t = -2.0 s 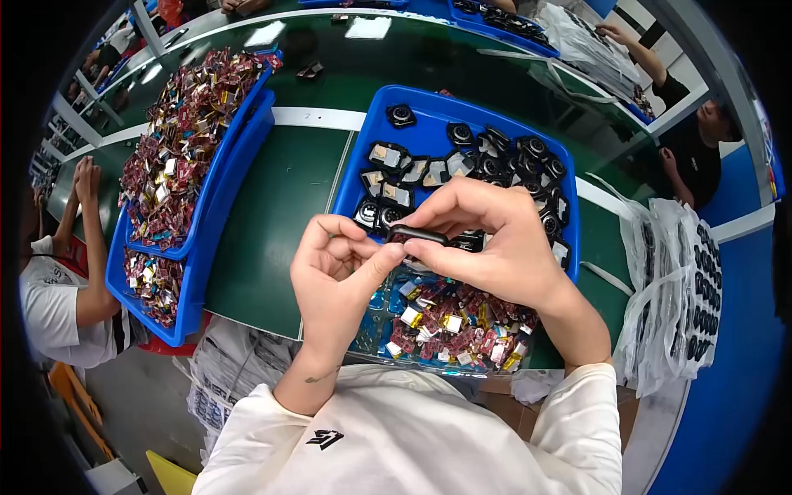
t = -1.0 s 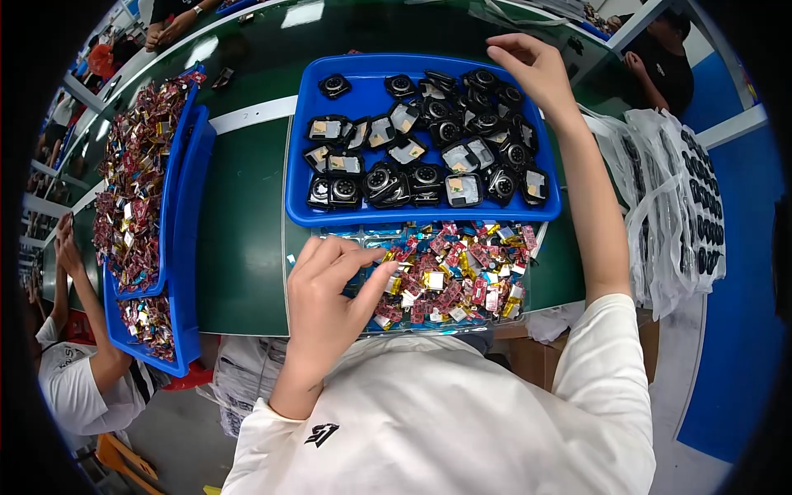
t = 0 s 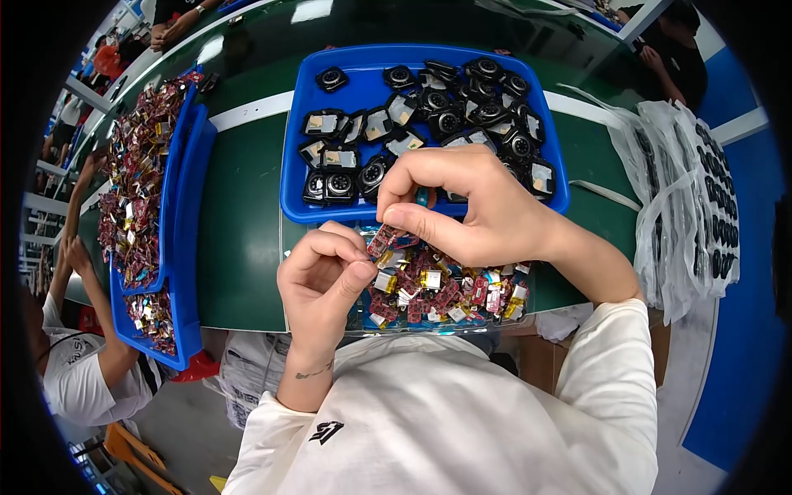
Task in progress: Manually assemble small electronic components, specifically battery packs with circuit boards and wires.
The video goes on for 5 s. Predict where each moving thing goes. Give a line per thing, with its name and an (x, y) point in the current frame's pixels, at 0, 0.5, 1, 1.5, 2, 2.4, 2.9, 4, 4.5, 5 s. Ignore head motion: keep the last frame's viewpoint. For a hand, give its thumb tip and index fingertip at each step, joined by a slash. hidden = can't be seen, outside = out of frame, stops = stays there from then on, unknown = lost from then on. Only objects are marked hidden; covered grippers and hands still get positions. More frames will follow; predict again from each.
red circuit board with battery: (384, 241) (362, 239) (348, 263) (353, 265) (365, 258) (362, 257) (374, 258) (318, 253) (326, 252) (356, 247)
black watch case: (372, 174) (372, 174) (372, 174) (372, 174) (372, 174) (372, 174) (372, 174) (372, 174) (372, 174) (417, 136)
left hand: (375, 271)/(357, 258) (362, 247)/(343, 252) (381, 259)/(366, 244) (387, 262)/(379, 255) (369, 255)/(368, 254) (364, 253)/(365, 249) (371, 254)/(376, 250) (305, 246)/(316, 256) (316, 250)/(323, 247) (350, 249)/(351, 245)
right hand: (395, 222)/(395, 212) (399, 231)/(385, 213) (395, 253)/(403, 241) (381, 232)/(399, 247) (383, 250)/(387, 239) (392, 235)/(390, 231) (389, 240)/(387, 243) (400, 245)/(374, 233) (384, 230)/(362, 169) (422, 143)/(405, 123)

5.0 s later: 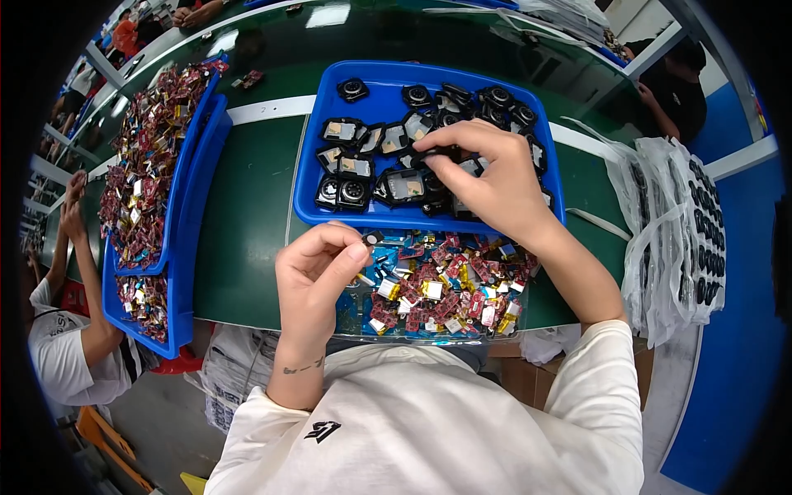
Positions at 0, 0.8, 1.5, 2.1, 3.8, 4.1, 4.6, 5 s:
red circuit board with battery: (368, 250) (391, 228) (392, 230) (394, 234) hidden (501, 78) stops
black watch case: (436, 152) (399, 217) (408, 217) (414, 211) hidden (504, 78) (504, 78) hidden
red circuit board with battery: hidden hidden hidden hidden hidden hidden (416, 244) (398, 250)
left hand: (362, 251)/(362, 248) (385, 228)/(382, 224) (391, 240)/(385, 223) (388, 254)/(380, 237) (364, 264)/(365, 249) (400, 263)/(399, 248) (395, 255)/(394, 247) (395, 256)/(388, 250)
right hand: (437, 159)/(424, 139) (410, 227)/(392, 207) (407, 218)/(392, 198) (410, 217)/(407, 195) (509, 73)/(490, 64) (477, 165)/(426, 141) (439, 246)/(429, 227) (418, 256)/(416, 240)

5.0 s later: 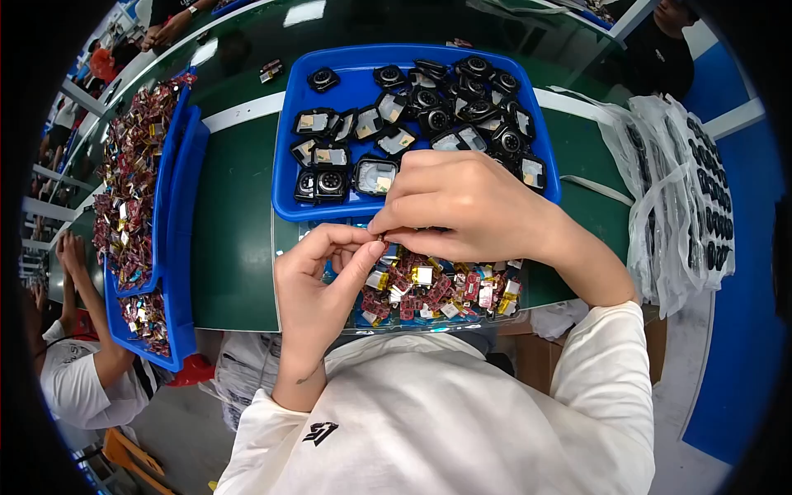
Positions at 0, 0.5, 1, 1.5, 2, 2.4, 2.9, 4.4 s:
red circuit board with battery: (381, 238) (373, 233) (340, 210) (355, 244) (332, 261) (337, 261) (308, 243) (332, 232)
black watch case: (376, 177) (376, 177) (376, 177) (376, 177) (376, 177) (376, 177) (376, 177) (379, 217)
left hand: (379, 244)/(371, 239) (375, 247)/(346, 235) (354, 239)/(352, 217) (361, 248)/(354, 245) (368, 261)/(360, 252) (356, 260)/(355, 258) (313, 239)/(318, 242) (363, 215)/(361, 213)
right hand: (401, 242)/(397, 226) (381, 217)/(368, 215) (383, 255)/(396, 227) (389, 234)/(385, 220) (387, 251)/(390, 249) (391, 236)/(392, 232) (400, 239)/(376, 229) (389, 228)/(355, 202)

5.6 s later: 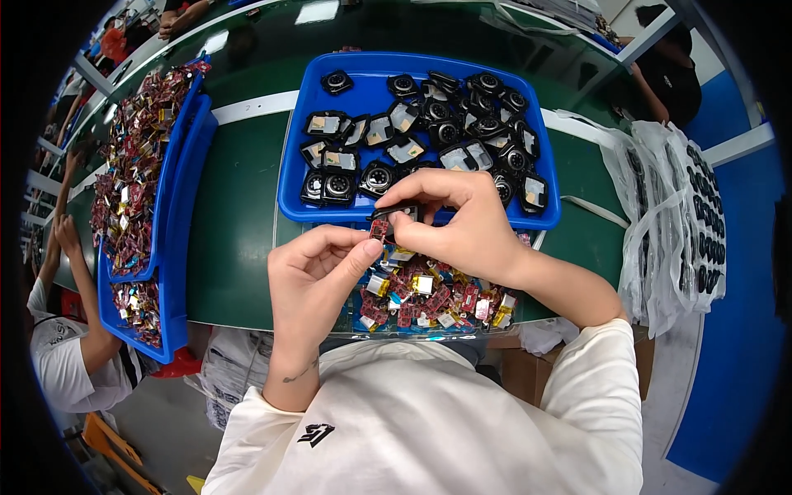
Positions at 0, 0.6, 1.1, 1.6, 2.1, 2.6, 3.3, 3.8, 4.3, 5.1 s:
red circuit board with battery: (381, 229) (369, 218) (507, 68) (488, 61) stops
black watch case: (398, 215) (386, 211) (515, 70) (493, 63) (493, 63) hidden hidden hidden hidden hidden
red circuit board with battery: hidden hidden hidden (378, 282) (390, 265) (404, 243) (415, 250) (415, 260) (408, 260) (376, 262)
left hand: (375, 245)/(368, 237) (363, 237)/(340, 240) (345, 250)/(339, 260) (369, 288)/(367, 259) (387, 261)/(376, 250) (407, 260)/(386, 219) (403, 258)/(376, 199) (393, 259)/(378, 229) (389, 267)/(367, 229) (398, 265)/(396, 245)
right hand: (398, 220)/(385, 206) (397, 208)/(390, 186) (507, 62)/(509, 62) (503, 106)/(492, 95) (441, 252)/(427, 213) (423, 253)/(411, 225) (432, 246)/(413, 226) (424, 262)/(411, 244) (426, 261)/(423, 251) (424, 250)/(417, 235)

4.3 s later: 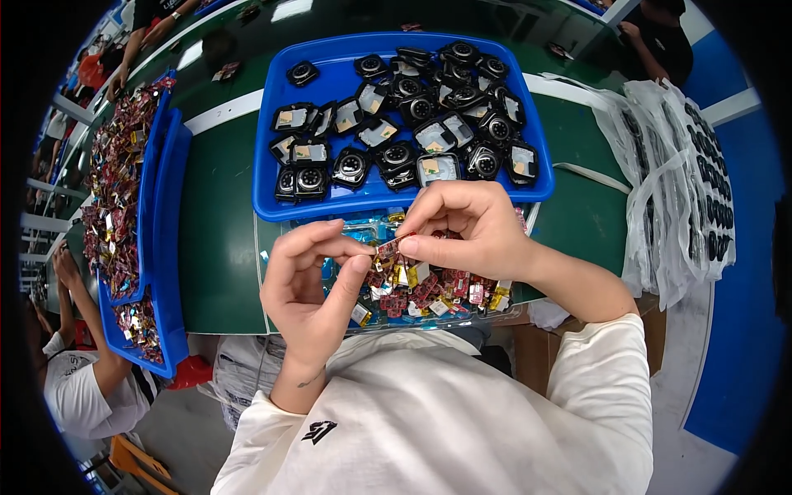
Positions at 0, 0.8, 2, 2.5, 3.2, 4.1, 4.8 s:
red circuit board with battery: (387, 250) (356, 254) (348, 264) (354, 275) (333, 267) (357, 253) (384, 230)
black watch case: (437, 170) (437, 170) (437, 170) (437, 170) (438, 184) (396, 228) (408, 213)
left hand: (369, 259)/(340, 222) (382, 254)/(376, 234) (380, 260)/(379, 248) (381, 273)/(380, 267) (375, 256)/(372, 252) (386, 232)/(380, 236) (380, 241)/(371, 233)
right hand: (407, 249)/(403, 239) (406, 237)/(395, 222) (411, 252)/(407, 247) (408, 242)/(407, 238) (452, 181)/(429, 150) (404, 242)/(395, 220) (415, 211)/(400, 187)

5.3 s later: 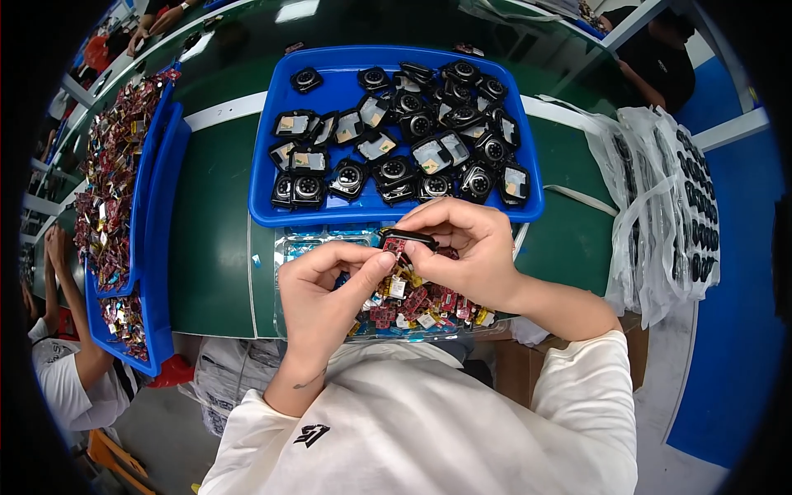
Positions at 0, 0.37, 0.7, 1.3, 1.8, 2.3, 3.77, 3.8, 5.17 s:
red circuit board with battery: (395, 247) (392, 243) (543, 61) (573, 86) (556, 90) stops
black watch case: (410, 240) (411, 234) (553, 63) (580, 86) (558, 89) stops
red circuit board with battery: hidden hidden hidden hidden hidden hidden (405, 257) (408, 255) (367, 275)
left hand: (387, 259)/(380, 254) (368, 261)/(347, 268) (350, 268)/(341, 280) (337, 263)/(335, 266) (343, 282)/(343, 264) (338, 296)/(352, 267) (401, 264)/(397, 240) (396, 258)/(390, 237) (402, 277)/(400, 267)
right hand: (405, 249)/(400, 230) (412, 238)/(408, 217) (551, 60)/(551, 61) (579, 80)/(580, 79) (480, 191)/(449, 167) (501, 200)/(484, 180) (425, 260)/(427, 249) (426, 258)/(426, 248) (433, 263)/(423, 253)

